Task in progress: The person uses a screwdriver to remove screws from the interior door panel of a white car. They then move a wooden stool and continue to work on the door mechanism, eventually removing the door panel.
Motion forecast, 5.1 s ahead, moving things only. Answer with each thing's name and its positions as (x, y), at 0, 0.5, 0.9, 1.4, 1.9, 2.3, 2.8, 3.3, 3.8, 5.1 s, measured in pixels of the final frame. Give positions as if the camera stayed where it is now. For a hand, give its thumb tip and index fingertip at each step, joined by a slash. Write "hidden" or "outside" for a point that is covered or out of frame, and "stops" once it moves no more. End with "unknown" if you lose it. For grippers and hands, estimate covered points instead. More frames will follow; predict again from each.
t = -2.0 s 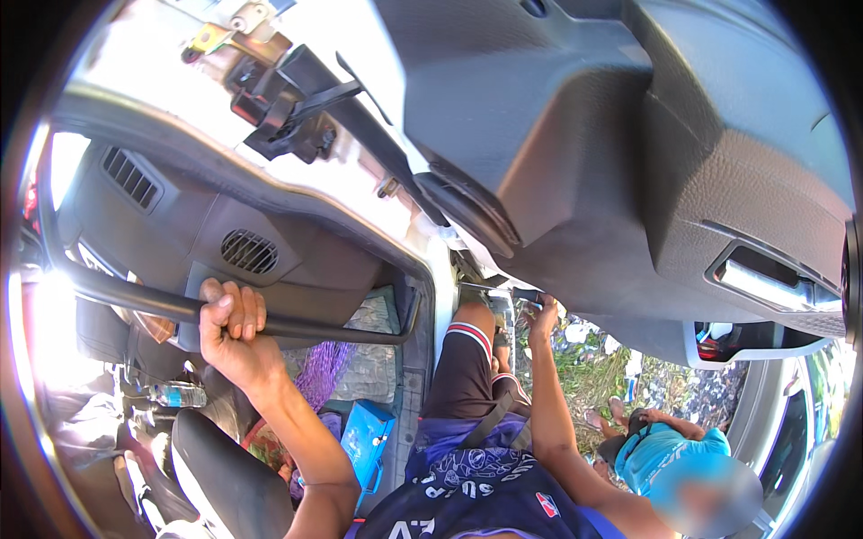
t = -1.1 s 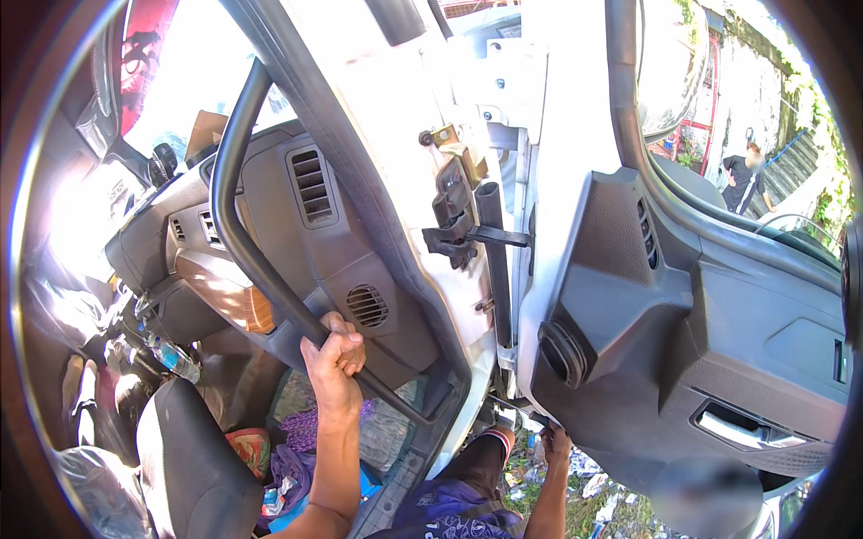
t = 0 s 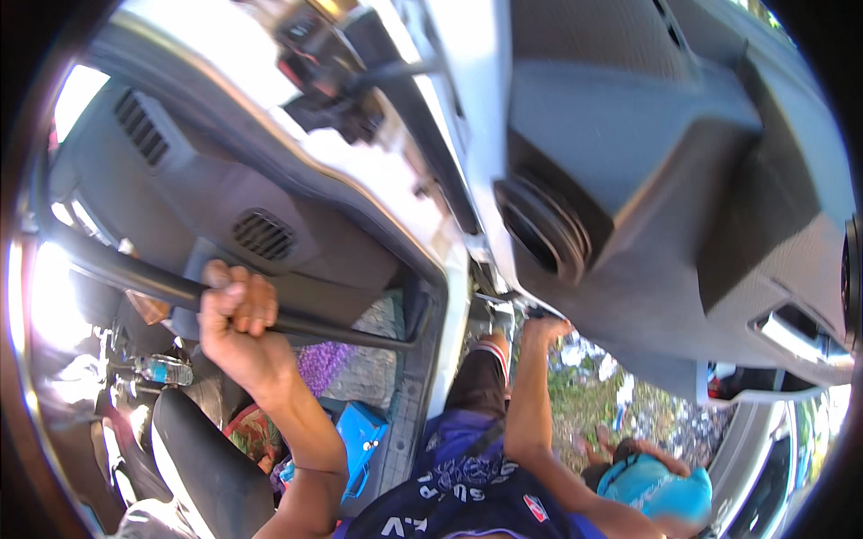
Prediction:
orange and gray screwdriver: (531, 311) (533, 312) (533, 314) (534, 311) (535, 313) (534, 312) (535, 313) (535, 311) (568, 339) (455, 343)
left hand: (230, 281)/(224, 297) (230, 275)/(221, 306) (228, 278)/(222, 307) (237, 279)/(232, 297) (238, 277)/(233, 304) (238, 276)/(236, 301) (235, 275)/(232, 299) (235, 269)/(231, 299) (233, 260)/(240, 293) (237, 289)/(247, 299)
right hand: (579, 316)/(571, 297) (576, 319)/(568, 300) (580, 317)/(571, 300) (582, 320)/(573, 305) (582, 320)/(573, 307) (582, 316)/(572, 304) (581, 316)/(570, 306) (579, 312)/(567, 305) (599, 332)/(583, 337) (438, 358)/(437, 352)

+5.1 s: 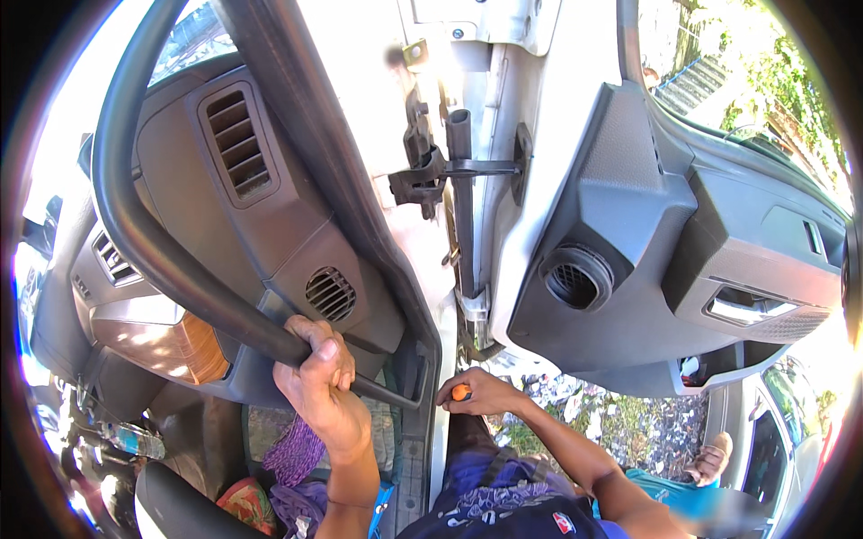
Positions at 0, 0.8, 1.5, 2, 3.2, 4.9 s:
orange and gray screwdriver: (461, 392) (458, 114) (435, 142) (487, 193) (505, 236) (524, 275)
left hand: (324, 341)/(323, 353) (327, 337)/(330, 339) (325, 346)/(324, 346) (337, 356)/(325, 333) (479, 305)/(457, 277) (458, 197)/(434, 191)
right hand: (449, 408)/(445, 404) (425, 124)/(446, 87) (409, 164)/(422, 122) (423, 157)/(427, 151) (431, 154)/(466, 189) (407, 138)/(425, 168)

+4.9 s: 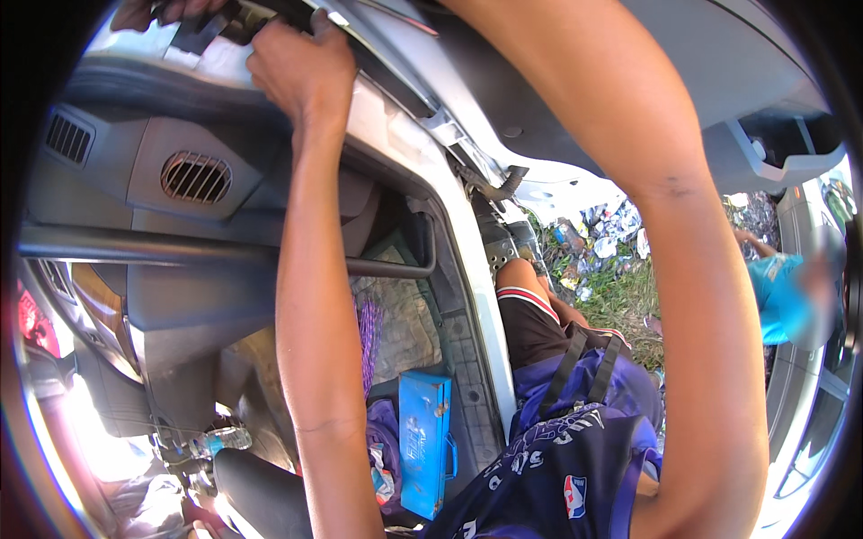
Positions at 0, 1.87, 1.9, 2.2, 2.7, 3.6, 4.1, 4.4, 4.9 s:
orange and gray screwdriver: (402, 19) outside outside (163, 28) (153, 96) hidden hidden hidden (458, 167)
small metal screw: hidden hidden hidden (139, 137) (140, 174) (151, 169) (150, 180) (130, 183) (120, 190)
left hand: (326, 16)/(304, 30) (47, 276)/(55, 235) (37, 260)/(52, 221) (154, 185)/(105, 168) (162, 189)/(126, 178) (162, 172)/(129, 171) (142, 182)/(144, 186) (125, 178)/(128, 177) (106, 177)/(124, 177)

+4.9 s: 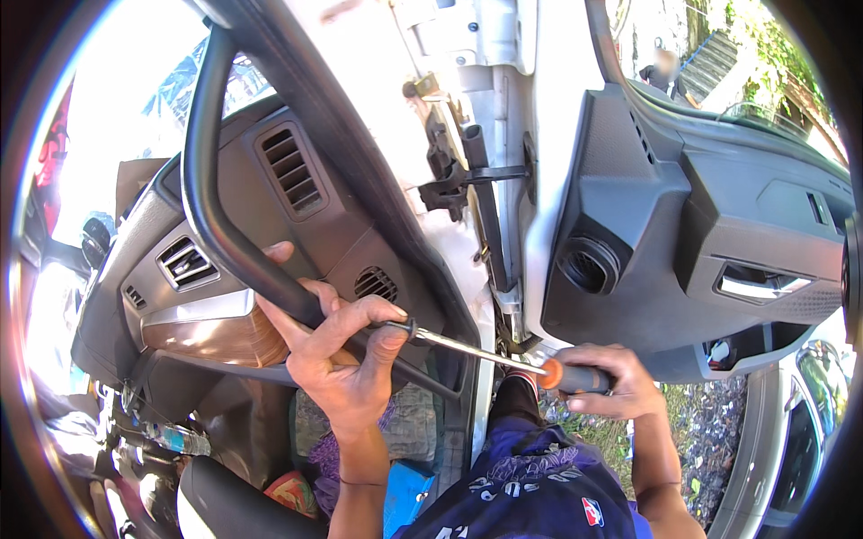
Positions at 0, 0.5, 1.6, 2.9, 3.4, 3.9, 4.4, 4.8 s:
orange and gray screwdriver: (542, 372) (486, 375) (493, 372) (574, 379) (546, 374) (543, 364) (554, 357) (553, 349)
small metal screw: (409, 327) (402, 335) (428, 346) (561, 322) (509, 322) (490, 319) (500, 309) (498, 300)
left hand: (420, 325)/(386, 303) (411, 335)/(386, 312) (385, 372)/(328, 279) (278, 268)/(301, 277) (271, 273)/(292, 274) (265, 276)/(286, 286) (259, 281)/(281, 292) (258, 279)/(281, 292)
right hand: (564, 412)/(552, 361) (497, 404)/(486, 361) (496, 399)/(486, 362) (569, 407)/(568, 380) (548, 400)/(545, 374) (550, 387)/(548, 360) (561, 382)/(560, 357) (562, 373)/(562, 349)

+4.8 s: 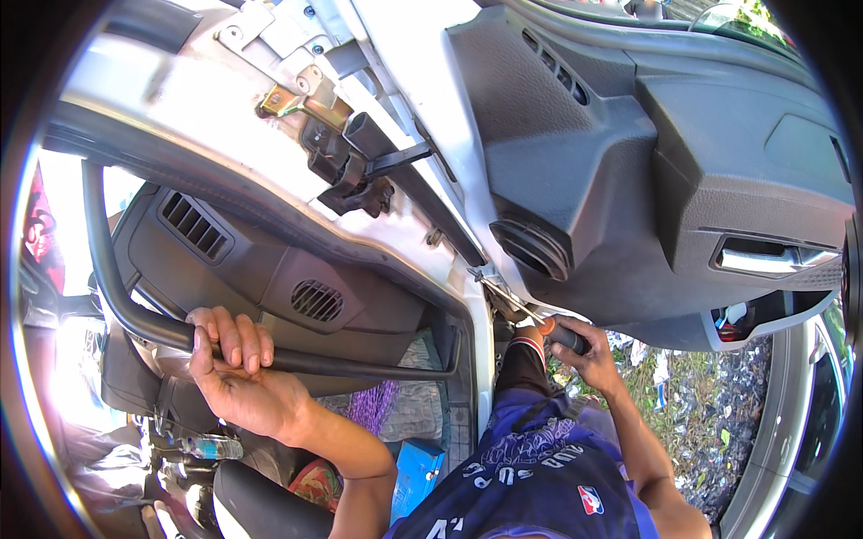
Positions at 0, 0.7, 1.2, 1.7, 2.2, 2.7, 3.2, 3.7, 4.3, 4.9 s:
orange and gray screwdriver: (542, 323) (534, 312) (540, 309) (541, 312) (533, 302) (524, 290) (533, 291) (543, 292) (534, 298) (523, 296)
small metal screw: (476, 275) (457, 266) (486, 258) (499, 248) (485, 242) (463, 244) (477, 244) (498, 245) (468, 250) (440, 253)
left hand: (192, 329)/(214, 333) (199, 343)/(213, 329) (284, 386)/(222, 328) (315, 364)/(215, 326) (354, 379)/(314, 327) (379, 353)/(286, 363) (411, 347)/(341, 340) (459, 289)/(384, 290) (474, 228)/(375, 285) (460, 234)/(385, 286)
right hand: (552, 350)/(553, 322) (544, 338)/(545, 307) (543, 330)/(545, 306) (541, 337)/(543, 310) (533, 327)/(538, 299) (527, 316)/(530, 289) (537, 317)/(538, 287) (545, 319)/(550, 289) (539, 320)/(541, 294) (532, 315)/(534, 294)

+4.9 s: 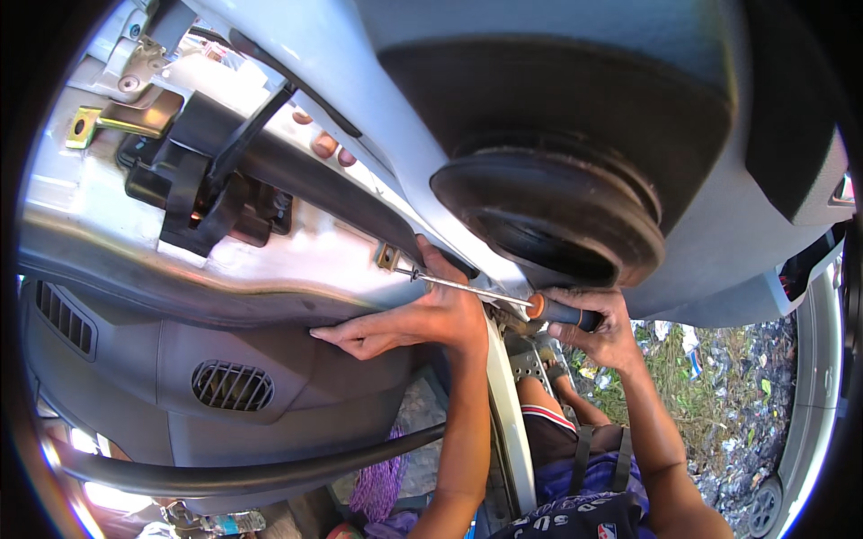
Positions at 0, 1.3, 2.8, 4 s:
orange and gray screwdriver: (531, 306) (547, 296) (550, 269) (546, 272)
small metal screw: (410, 274) (403, 260) stops
left hand: (427, 242)/(331, 336) (396, 257)/(312, 333) (410, 263)/(383, 254) (409, 264)/(390, 257)
right hand: (549, 327)/(546, 300) (570, 325)/(575, 295) (632, 309)/(589, 263) (632, 309)/(578, 263)

